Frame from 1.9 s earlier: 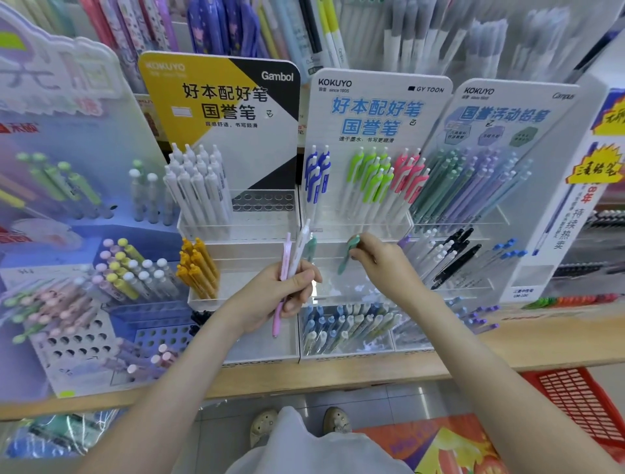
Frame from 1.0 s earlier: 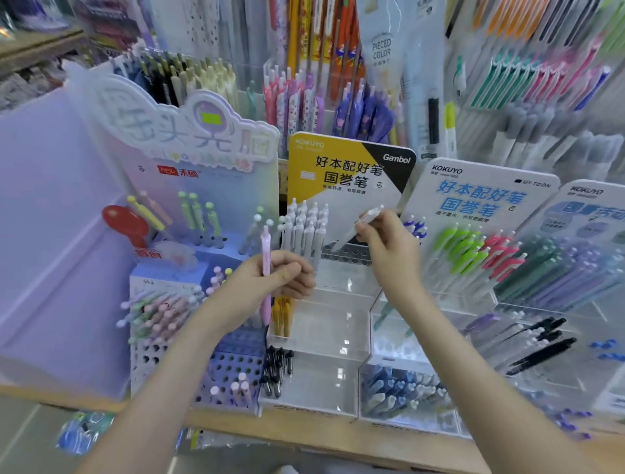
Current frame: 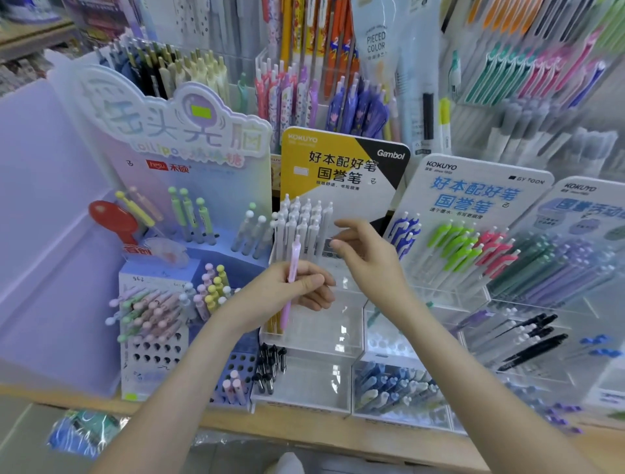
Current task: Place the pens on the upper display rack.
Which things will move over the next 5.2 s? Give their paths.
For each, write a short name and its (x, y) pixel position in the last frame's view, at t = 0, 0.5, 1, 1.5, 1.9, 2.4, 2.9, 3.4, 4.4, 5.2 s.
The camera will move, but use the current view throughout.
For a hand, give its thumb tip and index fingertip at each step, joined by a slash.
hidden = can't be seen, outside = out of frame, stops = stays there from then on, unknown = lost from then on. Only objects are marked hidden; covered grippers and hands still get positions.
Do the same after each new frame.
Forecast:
translucent green pen: (412, 318) (412, 318) (412, 318) (412, 318) (412, 318) (412, 318) (420, 311) (380, 316) (378, 314) (374, 321)
translucent pink pen: (290, 283) (348, 303) (449, 272) (433, 321) (420, 321) (465, 332) (459, 328) (444, 310) (417, 316) (419, 322)
left hand: (323, 277)/(334, 284) (347, 319)/(356, 318) (381, 268)/(390, 253) (386, 303)/(396, 277) (360, 318)/(377, 285) (380, 316)/(390, 288) (432, 301)/(428, 294) (379, 305)/(379, 298) (381, 319)/(377, 311) outside/(546, 461)
right hand: (333, 241)/(332, 222) (354, 267)/(358, 270) (468, 252)/(469, 256) (444, 312)/(440, 312) (429, 311)/(428, 311) (482, 315)/(478, 319) (473, 314)/(474, 318) (458, 304)/(454, 307) (425, 310)/(421, 316) outside

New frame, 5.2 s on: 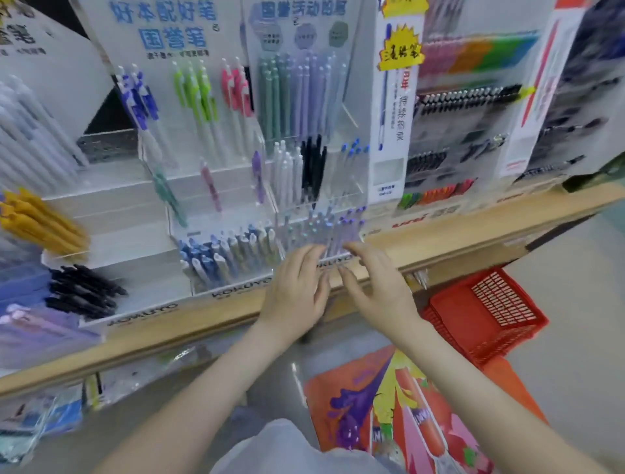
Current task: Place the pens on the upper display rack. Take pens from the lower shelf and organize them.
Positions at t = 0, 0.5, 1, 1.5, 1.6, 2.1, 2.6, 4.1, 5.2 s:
white pen with blue clip: hidden hidden hidden (361, 255) (361, 255) (358, 278) (355, 291) (390, 290) (374, 289)
yellow pen: hidden hidden hidden (376, 252) (376, 252) (376, 252) (363, 267) (390, 279) (377, 283)
yellow pen: hidden hidden hidden (402, 272) (402, 272) (402, 272) (402, 272) (387, 286) (374, 289)
yellow pen: hidden hidden hidden hidden hidden hidden hidden (400, 270) (387, 273)
white pen: hidden hidden hidden hidden hidden hidden hidden (396, 288) (374, 279)
left hand: (322, 269)/(319, 246) (406, 328)/(396, 304) (383, 296)/(370, 280) (366, 279)/(353, 266) (366, 279)/(355, 266) (361, 276)/(359, 273) (361, 285)/(359, 282) (396, 285)/(398, 281) (385, 278)/(385, 276)
right hand: (342, 268)/(342, 246) (443, 307)/(441, 290) (396, 290)/(394, 276) (368, 268)/(370, 251) (368, 268)/(365, 252) (375, 280)/(366, 274) (375, 272)/(371, 263) (400, 285)/(392, 281) (392, 283)/(388, 275)

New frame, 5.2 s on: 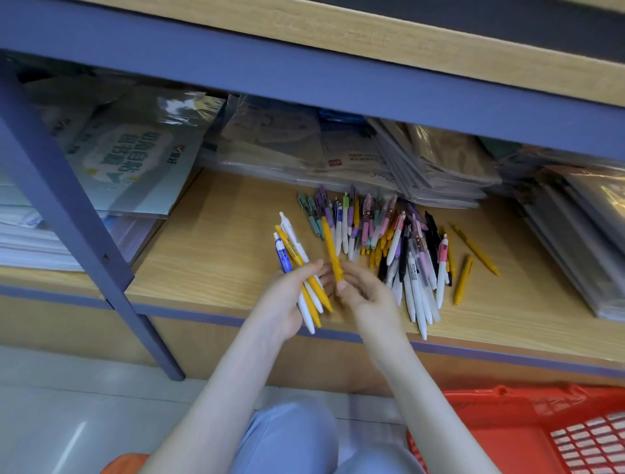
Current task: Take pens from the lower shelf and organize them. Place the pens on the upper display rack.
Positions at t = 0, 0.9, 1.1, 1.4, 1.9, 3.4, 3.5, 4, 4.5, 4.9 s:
white pen with blue clip: (294, 283) (345, 299) (350, 301) (363, 306) (369, 297) hidden hidden hidden hidden hidden
yellow pen: (305, 270) (361, 291) (365, 294) (378, 299) (386, 291) hidden hidden hidden hidden hidden
yellow pen: (306, 296) (351, 313) (355, 316) (367, 322) (374, 310) hidden hidden hidden hidden hidden
yellow pen: (332, 250) (373, 292) (377, 295) (391, 301) (399, 291) hidden hidden hidden hidden hidden
white pen: (299, 256) (357, 285) (362, 287) (375, 293) (380, 277) hidden hidden hidden hidden hidden
clear gray gel pen: (417, 290) (416, 290) (419, 291) (414, 293) (406, 279) hidden hidden hidden hidden hidden
left hand: (325, 263)/(330, 264) (383, 287)/(386, 288) (388, 292)/(389, 293) (400, 296)/(401, 298) (407, 287)/(404, 283) unknown
right hand: (338, 283)/(336, 259) (415, 299)/(426, 307) (419, 299)/(432, 317) (421, 300)/(429, 314) (416, 303)/(418, 322) unknown

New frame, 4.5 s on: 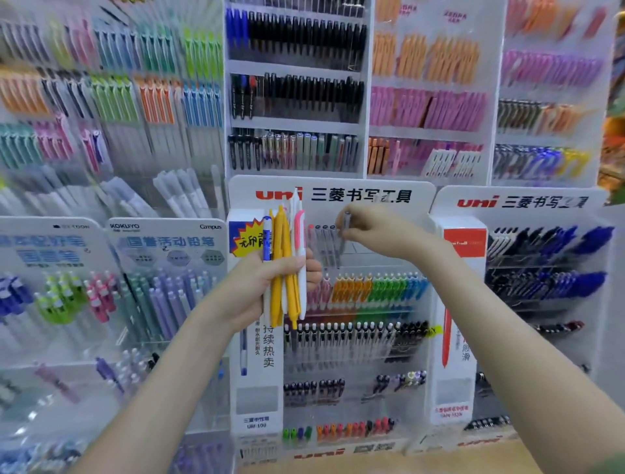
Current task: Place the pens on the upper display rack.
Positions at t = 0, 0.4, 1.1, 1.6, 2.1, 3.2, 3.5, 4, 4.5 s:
white pen with blue clip: (267, 266) (260, 280) outside outside outside outside outside outside outside
yellow pen: (279, 266) (274, 283) outside outside outside outside outside outside outside
yellow pen: (274, 271) (268, 287) outside outside outside outside outside outside outside
yellow pen: (290, 270) (284, 288) outside outside outside outside outside outside outside
white pen: (294, 249) (288, 261) (29, 309) outside outside outside outside outside outside
white pen with pink clip: (301, 262) (295, 277) (105, 297) (87, 312) (105, 306) hidden hidden hidden hidden
left hand: (305, 260)/(313, 254) (299, 277)/(306, 269) (8, 352)/(41, 332) outside outside outside outside outside outside
right hand: (342, 230)/(337, 225) (340, 241)/(338, 216) (112, 263)/(100, 268) (90, 296)/(68, 297) (84, 310)/(100, 303) outside outside outside outside

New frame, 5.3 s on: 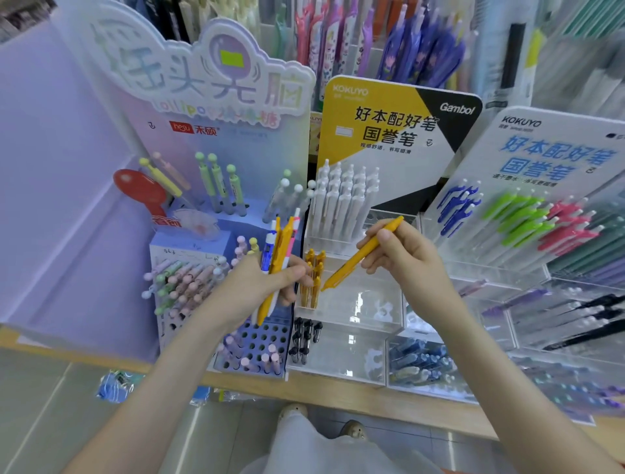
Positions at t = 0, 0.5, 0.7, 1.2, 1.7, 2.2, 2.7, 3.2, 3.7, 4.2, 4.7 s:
white pen with blue clip: (265, 269) (300, 251) (269, 248) (242, 266) (246, 279) (263, 280) (317, 272) (412, 257) (463, 255) (512, 229) (512, 230)
yellow pen: (276, 269) (311, 258) (281, 249) (255, 264) (259, 277) (274, 280) (327, 274) (421, 265) (479, 263) (538, 229) (537, 231)
yellow pen: (270, 271) (303, 259) (274, 250) (248, 266) (253, 280) (269, 281) (322, 275) (415, 266) (470, 262) (524, 229) (523, 232)
yellow pen: (362, 253) (360, 291) (336, 258) (372, 253) (343, 260) (330, 265) hidden hidden hidden hidden hidden
white pen with pink clip: (286, 259) (321, 244) (288, 239) (262, 256) (266, 271) (284, 274) (370, 262) (608, 247) (586, 240) (566, 212) (552, 210)
left hand: (300, 267)/(308, 271) (336, 259)/(340, 258) (308, 238)/(314, 237) (282, 255)/(291, 256) (286, 271)/(297, 270) (305, 278)/(317, 279) (363, 279)/(374, 274) (451, 273)/(445, 277) (500, 261)/(500, 268) (591, 225)/(548, 228) (585, 230)/(541, 234)
right hand: (378, 233)/(365, 236) (335, 272)/(350, 251) (342, 291)/(341, 262) (392, 239)/(390, 239) (347, 247)/(348, 248) (329, 263)/(332, 257) (384, 243)/(375, 237) outside (598, 239)/(608, 226) (580, 200)/(569, 197) (571, 195)/(556, 175)

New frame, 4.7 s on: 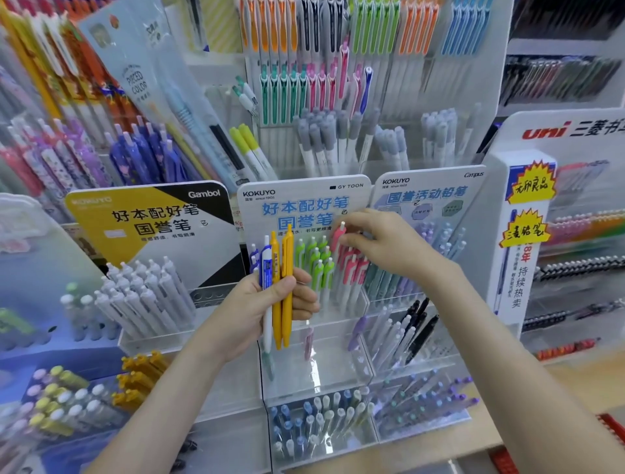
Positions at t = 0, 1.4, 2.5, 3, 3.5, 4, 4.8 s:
white pen with blue clip: (267, 291) (192, 337) (43, 382) (60, 392) (65, 415) (34, 410) (63, 403)
yellow pen: (288, 285) (220, 331) (168, 359) (163, 393) (146, 394) (124, 395) hidden
yellow pen: (276, 289) (201, 337) (56, 376) (73, 387) (81, 412) (164, 374) (150, 389)
left hand: (301, 281)/(311, 280) (227, 329)/(245, 330) (77, 364)/(114, 346) (93, 376)/(130, 361) (97, 407)/(144, 390) (68, 388)/(110, 377) (97, 385)/(122, 388)
right hand: (340, 235)/(329, 219) (220, 307)/(211, 291) (167, 351)/(166, 347) (158, 380)/(158, 372) (89, 379)/(85, 366) (178, 355)/(159, 353) (152, 398)/(152, 383)

